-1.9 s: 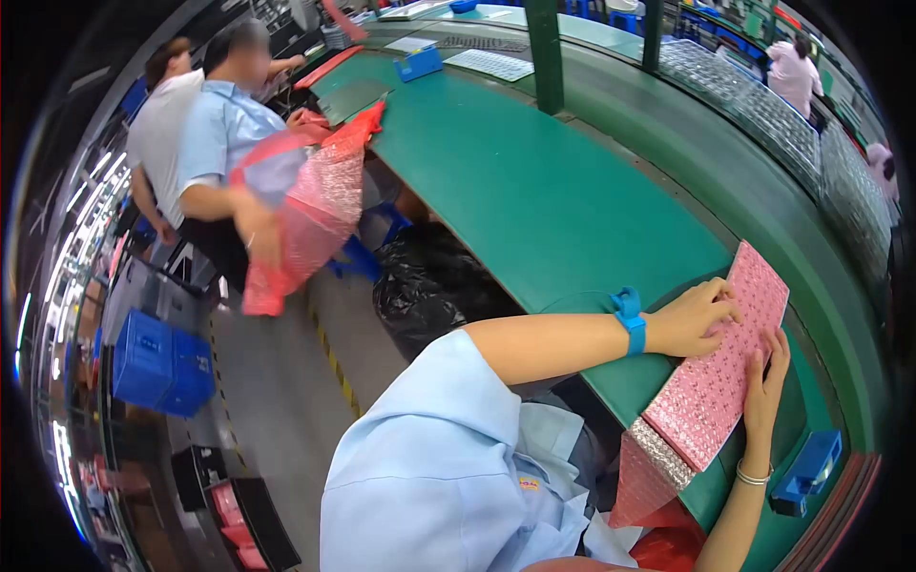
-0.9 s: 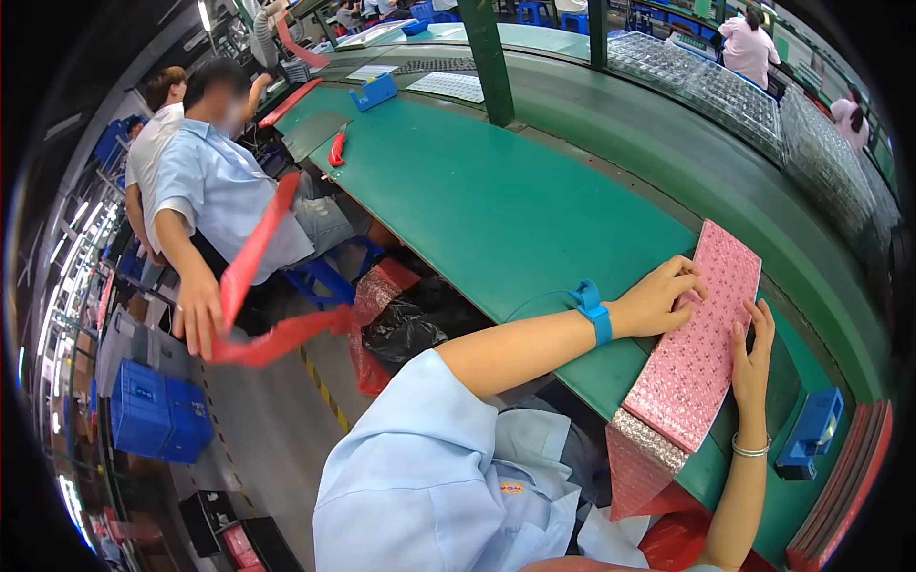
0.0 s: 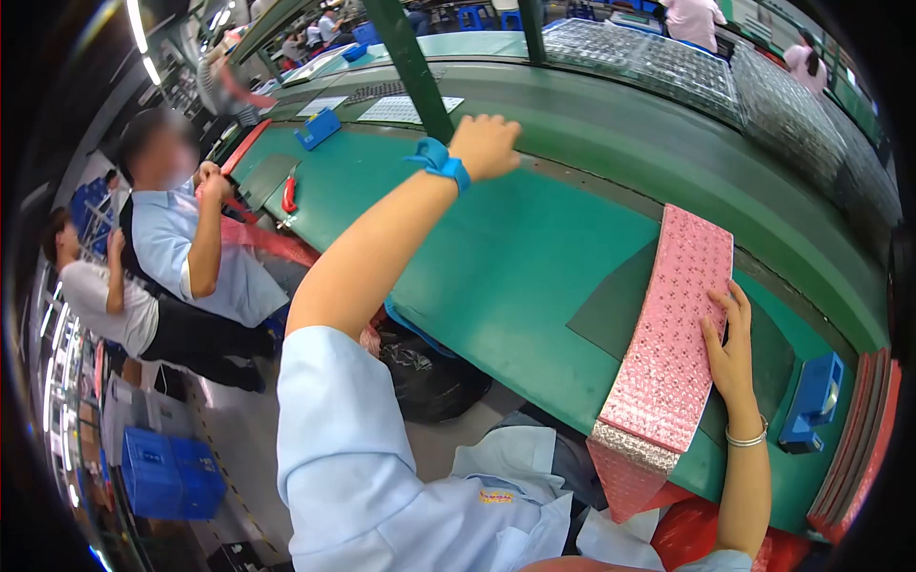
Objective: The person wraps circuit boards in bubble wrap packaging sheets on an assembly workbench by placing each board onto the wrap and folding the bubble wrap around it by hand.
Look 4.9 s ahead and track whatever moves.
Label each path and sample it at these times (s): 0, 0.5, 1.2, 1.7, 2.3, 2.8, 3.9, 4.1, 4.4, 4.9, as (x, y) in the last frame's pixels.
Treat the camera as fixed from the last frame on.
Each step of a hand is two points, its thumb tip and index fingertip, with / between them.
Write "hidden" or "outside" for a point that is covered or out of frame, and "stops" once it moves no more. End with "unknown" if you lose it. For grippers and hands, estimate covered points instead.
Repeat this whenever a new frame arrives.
stack of circuit boards in pink bubble wrap: (673, 329) (673, 329) (673, 329) (673, 329) (673, 329) (673, 329) (673, 329) (673, 329) (673, 329) (696, 308)
white circuit board: (401, 109) (401, 109) (425, 111) (428, 105) (526, 62) (739, 260) (686, 326) (687, 327) (684, 330) (685, 293)
left hand: (510, 155)/(507, 136) (495, 114)/(488, 110) (452, 118)/(445, 112) (457, 109)/(452, 102) (543, 36)/(546, 26) (721, 308)/(755, 304) (639, 434)/(677, 389) stops
right hand: (706, 321)/(711, 294) (705, 322)/(712, 294) (706, 319)/(712, 287) (708, 323)/(717, 293) (710, 321)/(720, 295) (781, 271)/(745, 254) (699, 361)/(727, 329) (707, 338)/(732, 307) (696, 243)/(710, 213) (704, 241)/(711, 197)

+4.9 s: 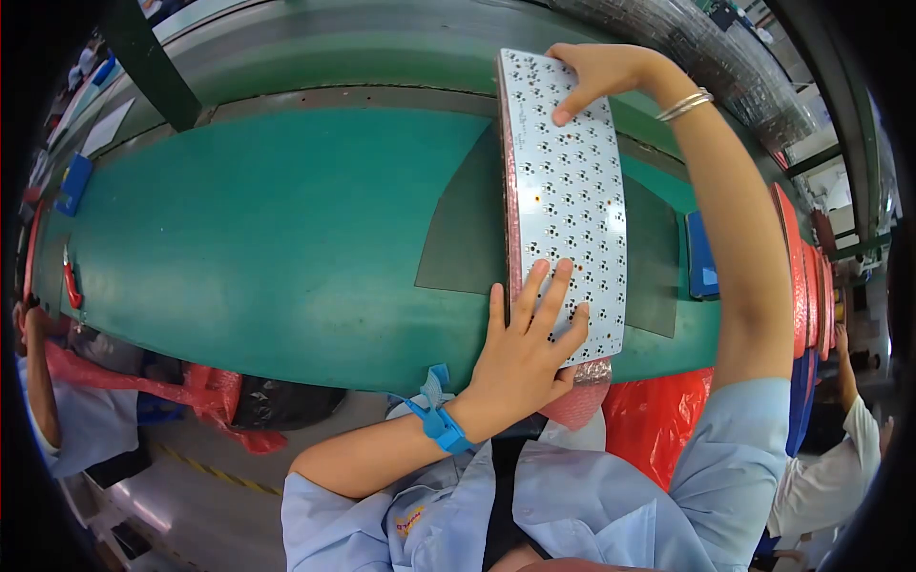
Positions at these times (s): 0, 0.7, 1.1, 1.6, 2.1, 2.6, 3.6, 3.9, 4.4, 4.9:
stack of circuit boards in pink bubble wrap: (563, 200) (625, 117) (615, 95) (552, 221) (617, 192) (626, 197) (602, 216) (612, 206) (613, 209) (596, 221)
white circuit board: (568, 197) (677, 144) (657, 141) hidden hidden hidden hidden hidden hidden hidden
long pink bubble wrap strip: (580, 395) (643, 351) (647, 325) (619, 371) (614, 303) (616, 313) (581, 377) (573, 369) (535, 360) (539, 369)
left hand: (563, 365)/(584, 310) (574, 292)/(621, 228) (559, 191)/(546, 134) (536, 183)/(541, 148) (627, 392)/(652, 340) (637, 387)/(649, 379) (613, 462)/(648, 406) (608, 394)/(614, 333) (582, 434)/(605, 411) (538, 443)/(554, 424)
right hand: (558, 125)/(547, 73) (744, 92)/(794, 16) (745, 211)/(807, 183) (607, 326)/(592, 300) (696, 281)/(685, 243) (700, 288)/(687, 251) (642, 293)/(631, 260) (646, 291)/(637, 253) (633, 298)/(627, 265) (612, 330)/(610, 282)

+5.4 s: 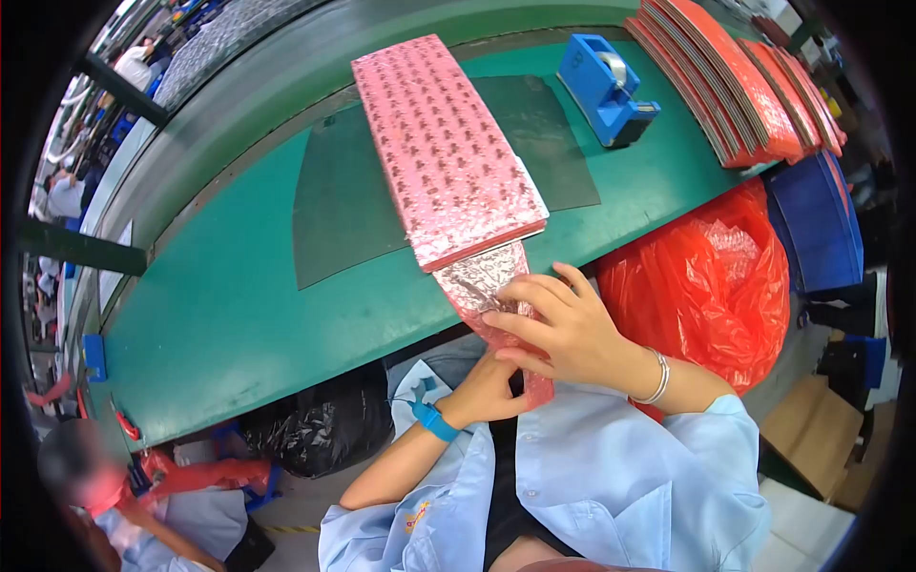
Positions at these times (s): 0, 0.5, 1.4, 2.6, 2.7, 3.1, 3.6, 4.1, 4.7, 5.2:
white circuit board: hidden hidden hidden hidden hidden (124, 225) (124, 225) (124, 225) (142, 200) (101, 183)
long pink bubble wrap strip: (490, 297) (498, 310) (505, 331) (521, 332) (511, 335) (540, 334) (527, 320) stops
left hand: (541, 379)/(540, 360) (484, 384)/(468, 395) (492, 354)/(494, 339) (512, 249)/(547, 192) (515, 242)/(549, 188) (504, 254)/(532, 197) (304, 159)/(294, 120) (206, 156)/(180, 159) (186, 177)/(175, 187) (129, 168)/(120, 163)
right hand: (508, 339)/(508, 309) (565, 319)/(564, 310) (561, 325)/(564, 304) (568, 278)/(573, 289) (561, 288)/(566, 293) (581, 273)/(580, 295) (513, 253)/(485, 191) (508, 257)/(491, 193) stops

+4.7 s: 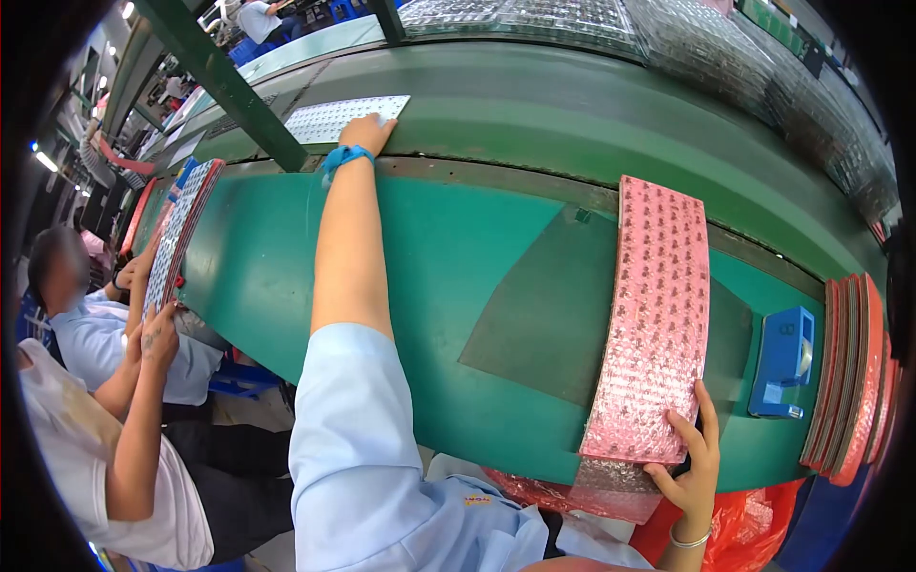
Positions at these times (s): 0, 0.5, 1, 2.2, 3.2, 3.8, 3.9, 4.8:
white circuit board: (343, 119) (308, 64) outside (667, 344) (649, 330) stops
long pink bubble wrap strip: (601, 489) (601, 489) (601, 489) (601, 489) (601, 489) (610, 509) (608, 512) (665, 387)
left hand: (396, 122)/(376, 118) (345, 68)/(338, 55) outside (611, 464)/(615, 393) (535, 532)/(567, 507) (537, 541)/(552, 519) (443, 526)/(462, 515) unknown
right hand: (639, 467)/(667, 417) (643, 466)/(670, 416) (762, 439)/(761, 374) (698, 331)/(717, 304) (695, 484)/(712, 457) (631, 556)/(633, 542) (628, 547)/(638, 522) unknown

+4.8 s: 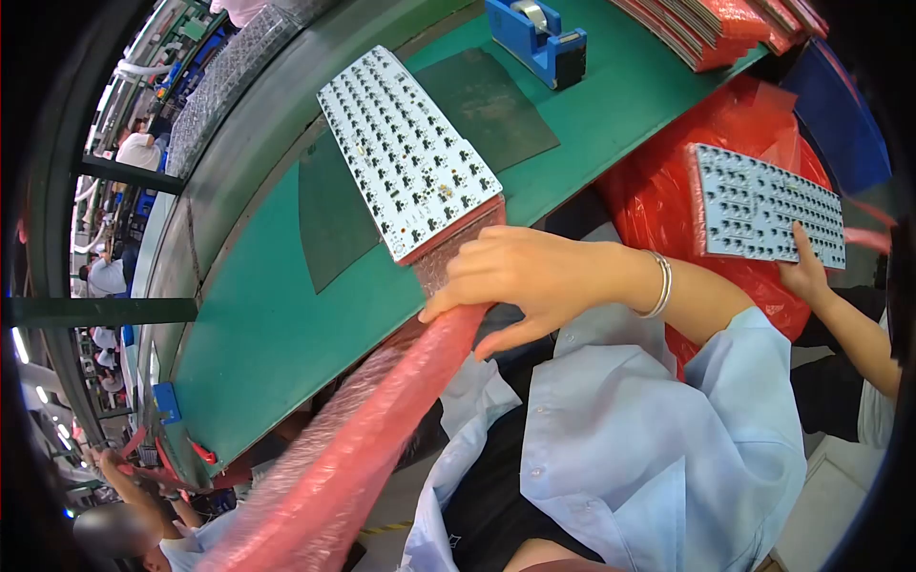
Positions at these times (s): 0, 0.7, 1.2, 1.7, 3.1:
stack of circuit boards in pink bubble wrap: (408, 157) (408, 157) (408, 157) (396, 151) (428, 170)
long pink bubble wrap strip: (384, 164) (298, 92) (295, 77) (306, 51) (363, 230)

